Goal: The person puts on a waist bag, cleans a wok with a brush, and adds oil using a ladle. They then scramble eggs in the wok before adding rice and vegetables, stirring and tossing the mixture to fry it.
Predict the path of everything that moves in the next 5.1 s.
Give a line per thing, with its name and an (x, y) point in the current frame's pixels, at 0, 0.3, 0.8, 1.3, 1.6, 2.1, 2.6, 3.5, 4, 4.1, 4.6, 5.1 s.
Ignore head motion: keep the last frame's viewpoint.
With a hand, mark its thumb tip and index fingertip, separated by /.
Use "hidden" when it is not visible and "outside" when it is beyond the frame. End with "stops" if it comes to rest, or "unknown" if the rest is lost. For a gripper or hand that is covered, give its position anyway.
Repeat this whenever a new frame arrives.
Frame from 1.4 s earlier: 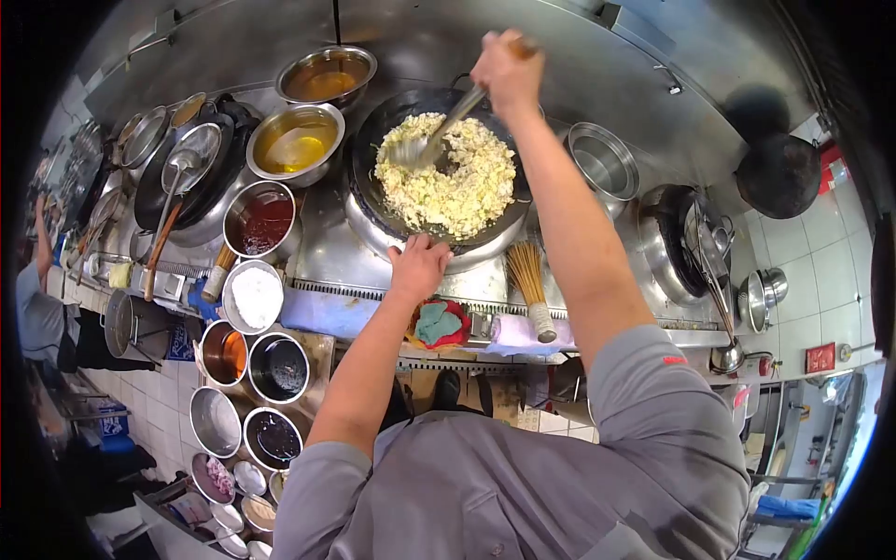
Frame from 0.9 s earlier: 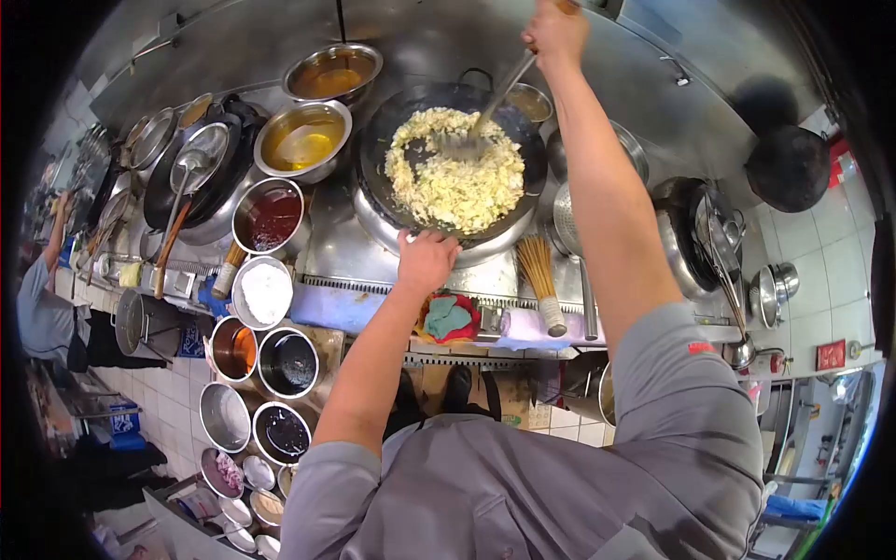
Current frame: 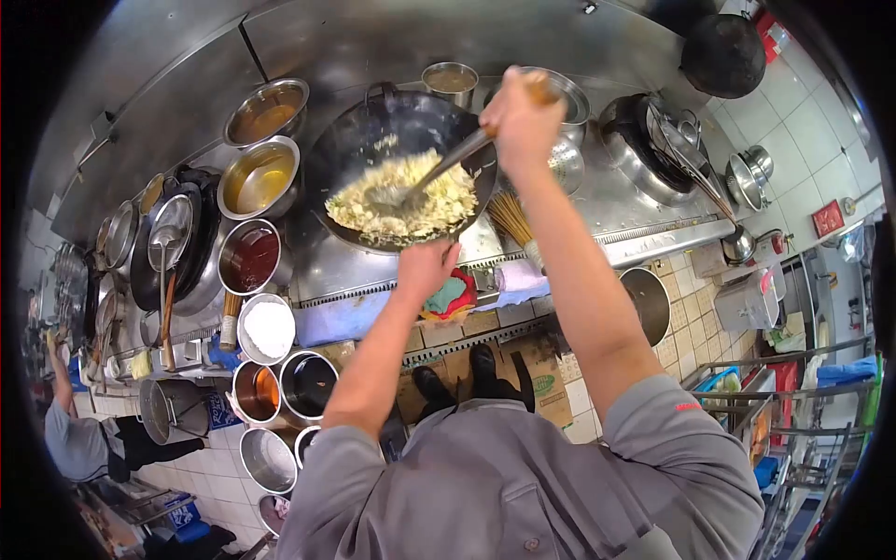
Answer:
black wok with fried rice: (400, 171) (403, 200) (397, 177) (398, 162) (398, 182) (392, 185) (390, 179) (392, 159) (400, 145) stops
metal ladle with wooden handle: (451, 158) (493, 171) (485, 150) (456, 161) (481, 210) (491, 211) (473, 182) (447, 71) (447, 88) (427, 99) (428, 75) (418, 72)
left hand: (459, 247)/(444, 258) (471, 257)/(456, 260) (468, 219)/(449, 230) (472, 226)/(455, 236) (480, 278)/(463, 286) (476, 251)/(458, 261) (467, 222)/(451, 235) (454, 230)/(440, 238) (438, 218)/(430, 220) (436, 214)/(427, 216) (440, 221)/(425, 223) (443, 218)/(427, 224)
right hand: (510, 67)/(517, 92) (548, 23)/(565, 56) (544, 38)/(557, 64) (505, 72)/(516, 92) (569, 152)/(576, 172) (611, 132)/(621, 152) (579, 89)/(583, 109) outside (482, 14)/(483, 35) (416, 18)/(433, 34) (442, 8)/(445, 24) outside

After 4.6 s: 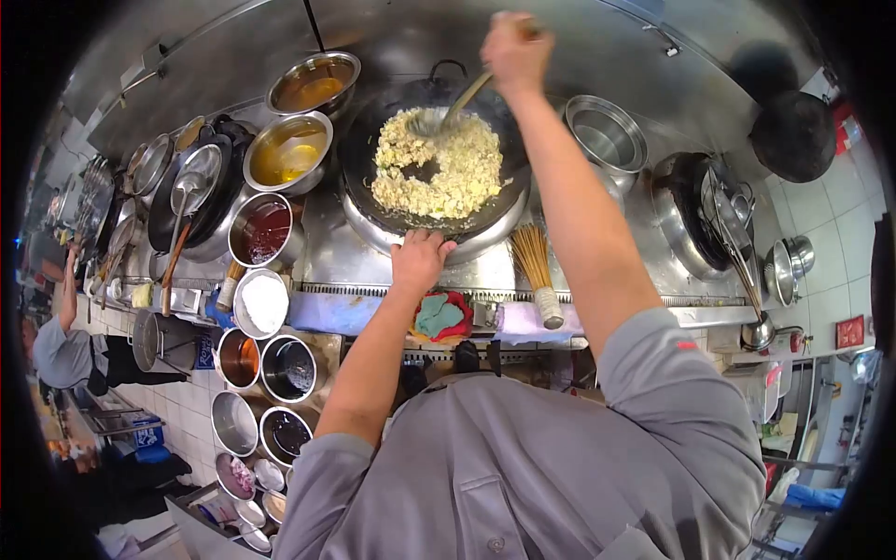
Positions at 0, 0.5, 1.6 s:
metal ladle with wooden handle: (469, 92) (457, 87) (462, 160)
right hand: (500, 17)/(499, 37) outside (520, 73)/(536, 116)

